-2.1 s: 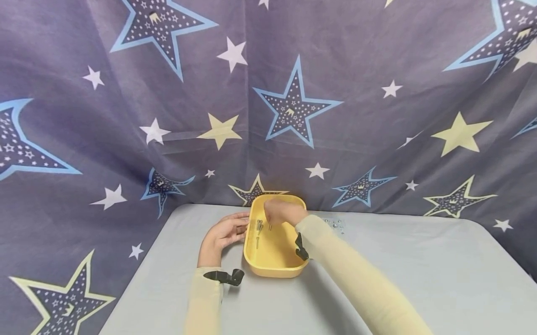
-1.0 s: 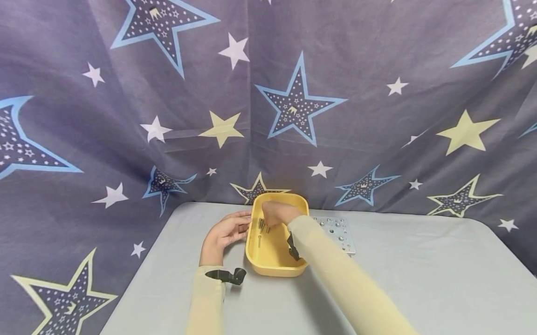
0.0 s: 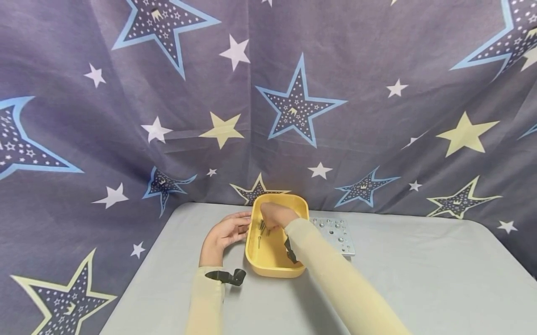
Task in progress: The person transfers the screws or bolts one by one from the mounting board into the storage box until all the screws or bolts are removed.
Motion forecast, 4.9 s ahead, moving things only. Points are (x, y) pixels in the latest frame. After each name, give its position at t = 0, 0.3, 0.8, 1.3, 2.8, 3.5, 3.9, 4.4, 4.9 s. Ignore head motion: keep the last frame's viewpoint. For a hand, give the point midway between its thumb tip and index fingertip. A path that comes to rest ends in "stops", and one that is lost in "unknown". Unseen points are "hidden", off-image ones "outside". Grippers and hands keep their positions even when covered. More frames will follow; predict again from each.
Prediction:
right hand: (266, 221) (266, 222) (267, 224) (263, 224) (307, 209) (335, 212) (336, 217) stops

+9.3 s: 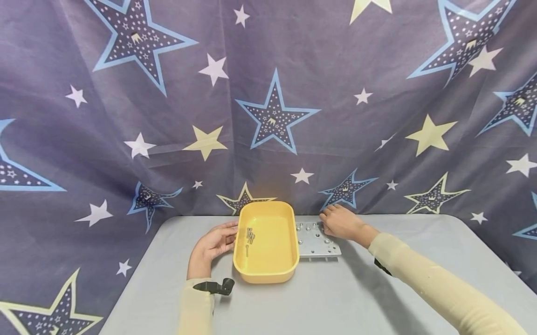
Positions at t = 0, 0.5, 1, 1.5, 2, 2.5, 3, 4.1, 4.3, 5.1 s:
silver metal bolt: (322, 225) (324, 225) (327, 223) (328, 222) (326, 220) (313, 213) (297, 208) (266, 219) (266, 220) (263, 229)
right hand: (319, 221) (320, 220) (324, 216) (325, 215) (324, 215) (315, 212) (296, 208) (265, 213) (264, 214) (259, 225)

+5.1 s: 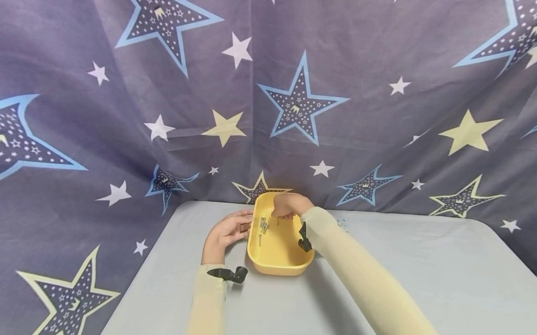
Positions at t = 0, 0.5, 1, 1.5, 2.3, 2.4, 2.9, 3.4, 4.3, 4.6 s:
silver metal bolt: (278, 221) (275, 227) (270, 228) (271, 229) (271, 230) (270, 230) (270, 230) (270, 230) hidden hidden
right hand: (273, 217) (271, 224) (269, 223) (269, 223) (270, 223) (270, 223) (270, 223) (269, 224) (277, 208) (290, 201)

